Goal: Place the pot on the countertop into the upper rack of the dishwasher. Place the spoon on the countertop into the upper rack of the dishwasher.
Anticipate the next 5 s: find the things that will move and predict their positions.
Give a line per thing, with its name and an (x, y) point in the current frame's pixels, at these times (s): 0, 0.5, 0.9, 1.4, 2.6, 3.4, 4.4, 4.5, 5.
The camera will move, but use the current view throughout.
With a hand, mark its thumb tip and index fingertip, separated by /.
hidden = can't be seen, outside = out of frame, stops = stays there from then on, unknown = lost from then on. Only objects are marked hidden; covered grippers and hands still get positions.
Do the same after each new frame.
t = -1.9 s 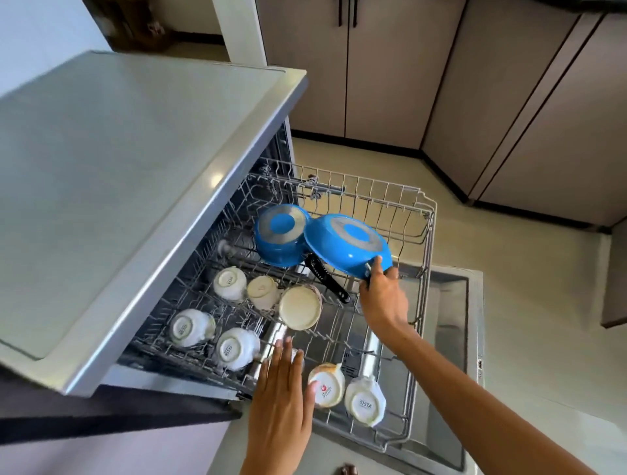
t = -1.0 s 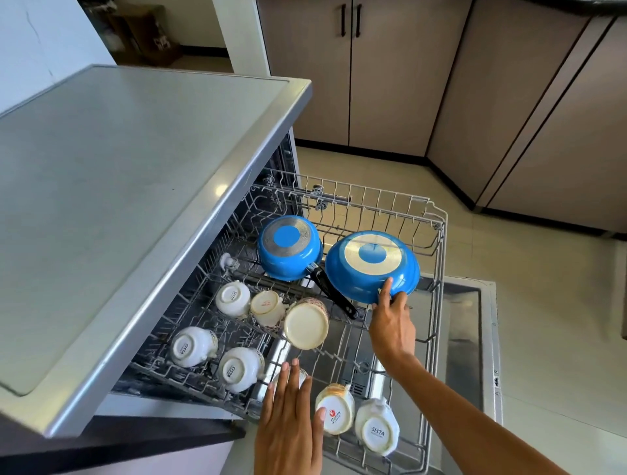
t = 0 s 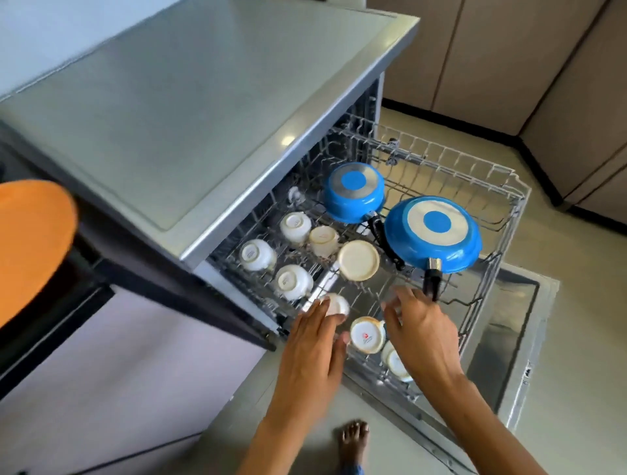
short steel ladle: hidden hidden hidden hidden hidden hidden (511, 211) (494, 211) (511, 133)
right hand: (388, 301)/(391, 296) outside unknown

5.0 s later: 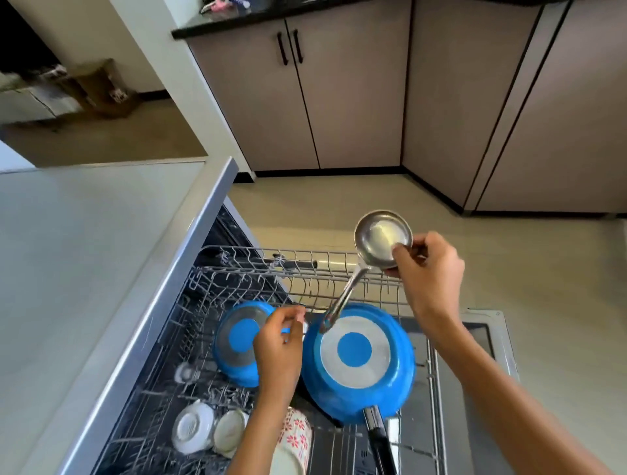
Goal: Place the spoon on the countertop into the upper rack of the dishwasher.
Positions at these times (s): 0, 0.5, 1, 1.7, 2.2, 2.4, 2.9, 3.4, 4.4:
short steel ladle: (370, 257) (333, 229) (320, 240) (323, 263) (313, 271) (315, 274) (324, 274) stops
left hand: (299, 315)/(306, 311) (311, 320)/(320, 288) (311, 285)/(321, 277) (314, 333)/(328, 294) (316, 336)/(327, 292) (317, 336)/(327, 293) (313, 321)/(325, 302) (307, 331)/(311, 306) unknown
right hand: (398, 245)/(400, 245) (354, 224)/(358, 219) (339, 232)/(340, 228) (343, 258)/(336, 251) (323, 271)/(325, 264) (322, 271)/(324, 265) (326, 272)/(335, 267) (339, 275)/(342, 263) unknown

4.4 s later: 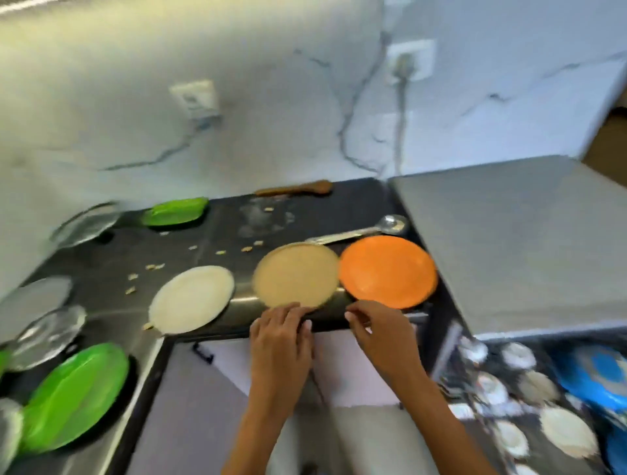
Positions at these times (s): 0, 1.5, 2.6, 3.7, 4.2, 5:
long steel ladle: (362, 231) (362, 231) (355, 190) outside outside outside
left hand: (306, 322)/(310, 313) (227, 243)/(235, 244) (344, 200)/(342, 204) outside outside outside
right hand: (349, 315)/(349, 318) (266, 237)/(265, 238) (391, 227)/(391, 224) outside outside outside

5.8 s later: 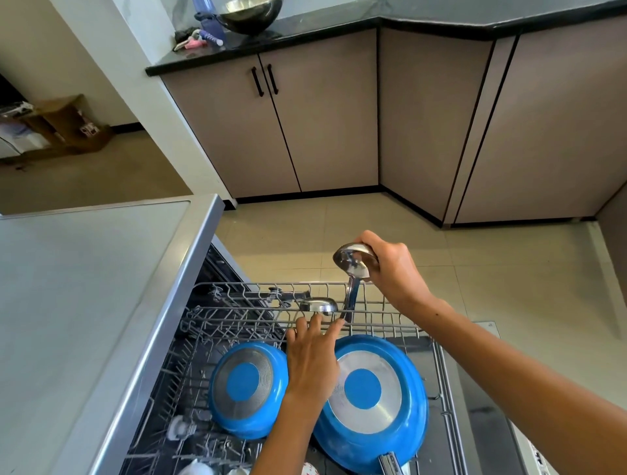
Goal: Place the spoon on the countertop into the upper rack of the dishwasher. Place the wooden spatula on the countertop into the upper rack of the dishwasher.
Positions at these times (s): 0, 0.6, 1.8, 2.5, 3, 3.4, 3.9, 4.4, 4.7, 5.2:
long steel ladle: (355, 274) (348, 275) (348, 277) (350, 308) stops
left hand: (324, 337)/(340, 304) (327, 346)/(342, 305) (332, 368)/(344, 316) (331, 392)/(345, 336) (325, 393)/(332, 368) unknown
right hand: (357, 259)/(354, 247) (350, 261)/(346, 247) (348, 264)/(339, 256) (354, 305)/(341, 291) (350, 351)/(346, 352) unknown

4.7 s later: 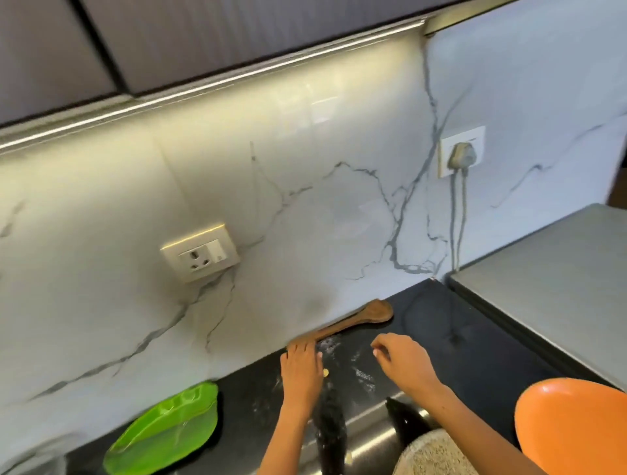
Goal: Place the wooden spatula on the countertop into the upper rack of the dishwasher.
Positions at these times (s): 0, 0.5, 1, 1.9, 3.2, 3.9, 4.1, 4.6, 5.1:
wooden spatula: (345, 323) (343, 329) (427, 375) hidden outside outside outside outside outside
left hand: (318, 349)/(315, 340) (327, 337)/(331, 336) (402, 409)/(407, 397) outside outside outside outside outside outside
right hand: (375, 346)/(370, 344) (413, 358)/(408, 357) (549, 405)/(540, 422) unknown

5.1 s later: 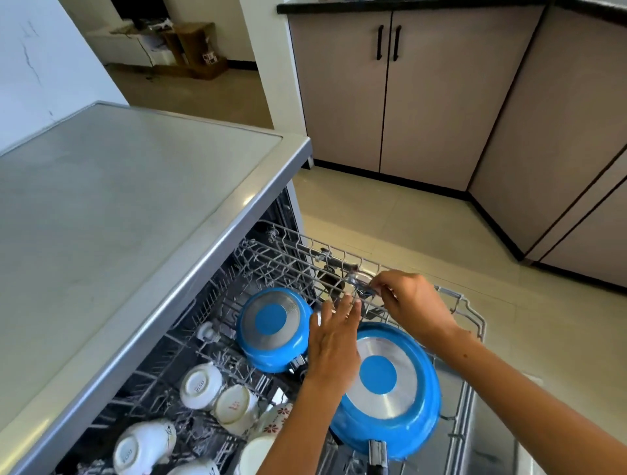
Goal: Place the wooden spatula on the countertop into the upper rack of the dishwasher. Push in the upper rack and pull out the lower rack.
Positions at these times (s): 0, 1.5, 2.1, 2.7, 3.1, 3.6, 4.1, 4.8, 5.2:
upper dishwasher rack: (299, 372) (299, 372) (247, 349) (202, 330) (188, 328) (187, 333) (172, 335) stops
lower dishwasher rack: hidden hidden hidden (214, 442) (214, 442) (214, 442) (214, 442) (225, 426) (253, 465)
left hand: (350, 331)/(356, 288) outside outside/(313, 474) (239, 450)/(209, 405) (204, 424)/(169, 382) (211, 424)/(170, 380) (248, 460)/(224, 432) (251, 440)/(227, 421) (293, 474)/(263, 453)
right hand: (381, 287)/(374, 288) outside (395, 461)/(340, 423) (273, 392)/(232, 368) (237, 372)/(196, 350) (241, 374)/(193, 349) (288, 403)/(264, 378) (262, 391)/(241, 377) (298, 416)/(280, 403)

